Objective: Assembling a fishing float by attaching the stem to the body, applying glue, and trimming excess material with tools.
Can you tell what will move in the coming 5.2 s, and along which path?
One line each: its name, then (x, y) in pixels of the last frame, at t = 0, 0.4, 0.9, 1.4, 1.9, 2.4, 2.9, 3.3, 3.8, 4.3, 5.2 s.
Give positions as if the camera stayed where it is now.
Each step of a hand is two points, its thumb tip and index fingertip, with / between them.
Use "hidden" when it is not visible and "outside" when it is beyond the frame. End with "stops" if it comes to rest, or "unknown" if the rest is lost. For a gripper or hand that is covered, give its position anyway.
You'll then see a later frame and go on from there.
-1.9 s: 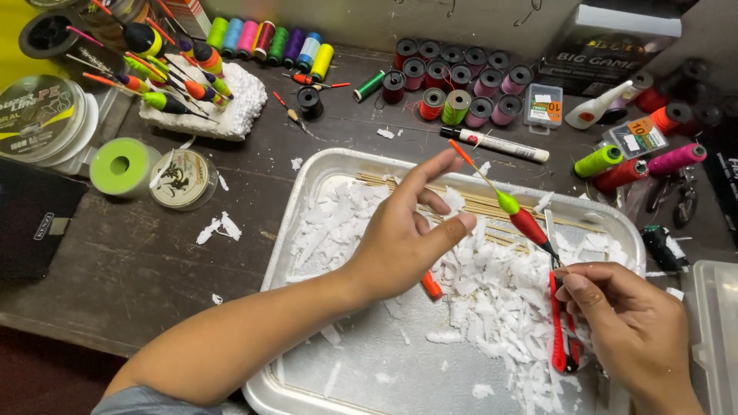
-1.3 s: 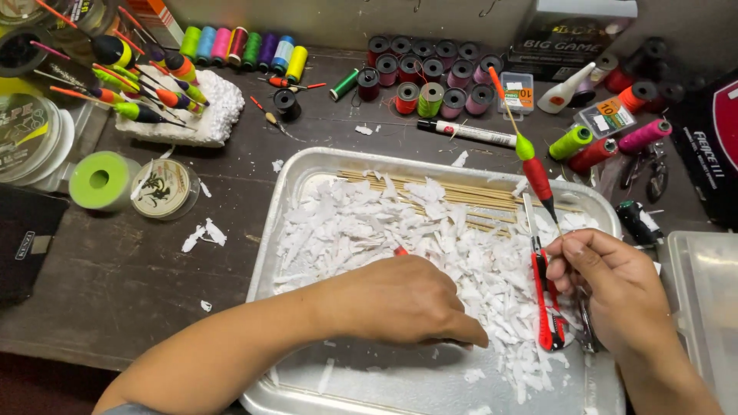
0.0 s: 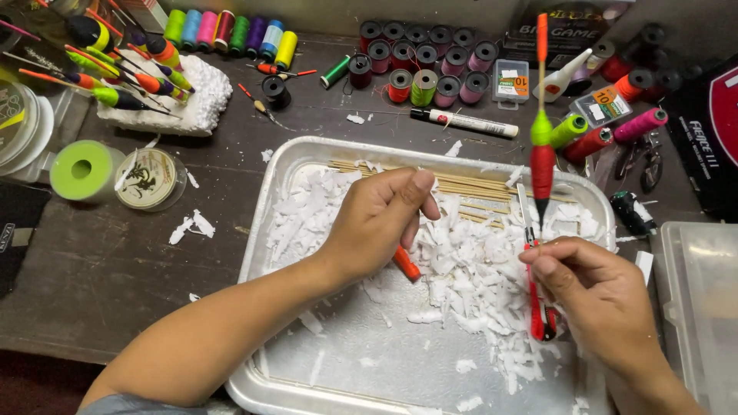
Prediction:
red and green fishing float: (542, 167) (556, 163) (577, 176) (416, 181) (374, 135) (390, 151) (401, 162) (409, 169) (399, 161) (413, 171) (399, 172)
orange thread spool: (405, 263) (405, 263) (405, 263) (405, 263) (388, 255) (534, 260) (669, 117) (611, 132) (606, 126) (608, 127) (613, 127)
left hand: (427, 178)/(435, 220) (452, 326)/(477, 336) (444, 226)/(457, 198) (426, 224)/(425, 200) (384, 173)/(389, 153) (396, 185)/(397, 172) (404, 193)/(406, 182) (407, 205)/(412, 170) (395, 188)/(417, 174) (403, 208)/(416, 182) (400, 211)/(409, 188)
right hand: (538, 260)/(527, 260) (544, 253)/(535, 256) (523, 271)/(522, 266) (410, 274)/(413, 269) (393, 261)/(383, 239) (552, 277)/(559, 240) (686, 114)/(697, 106) (620, 132)/(621, 120) (617, 127)/(613, 109) (616, 127)/(614, 110) (645, 153)/(659, 109)

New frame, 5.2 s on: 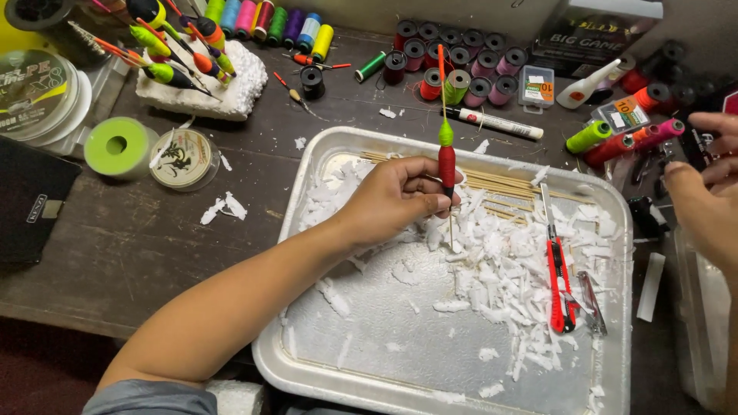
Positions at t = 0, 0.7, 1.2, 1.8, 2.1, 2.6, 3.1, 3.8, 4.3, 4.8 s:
red and green fishing float: (447, 165) (479, 168) (534, 130) (445, 180) (449, 181) (456, 180) (455, 186) (457, 226) (470, 225) (479, 244)
left hand: (447, 202)/(455, 181) (467, 201)/(473, 170) (438, 184)/(447, 183) (456, 163)/(467, 151) (449, 168)/(469, 147) (450, 170)/(465, 168) (451, 171)/(460, 173) (461, 214)/(464, 211) (473, 240)/(466, 214) (475, 225)/(479, 227)
right hand: (675, 160)/(692, 119) (471, 243)/(463, 247) (492, 220)/(492, 222) (471, 254)/(476, 247) (475, 255)/(474, 255) (474, 256)/(479, 254) (474, 263)/(475, 264) (497, 232)/(496, 241) (490, 248)/(484, 225) (499, 243)/(488, 223)

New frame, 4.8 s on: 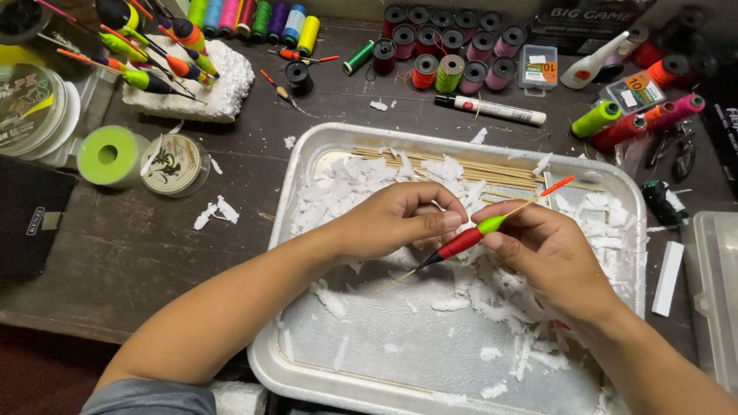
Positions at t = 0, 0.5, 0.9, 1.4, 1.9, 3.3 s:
left hand: (457, 222)/(463, 224) (457, 256)/(458, 253) (457, 257)/(463, 250) (459, 260)/(460, 249) (462, 243)/(459, 245) (471, 250)/(483, 236)

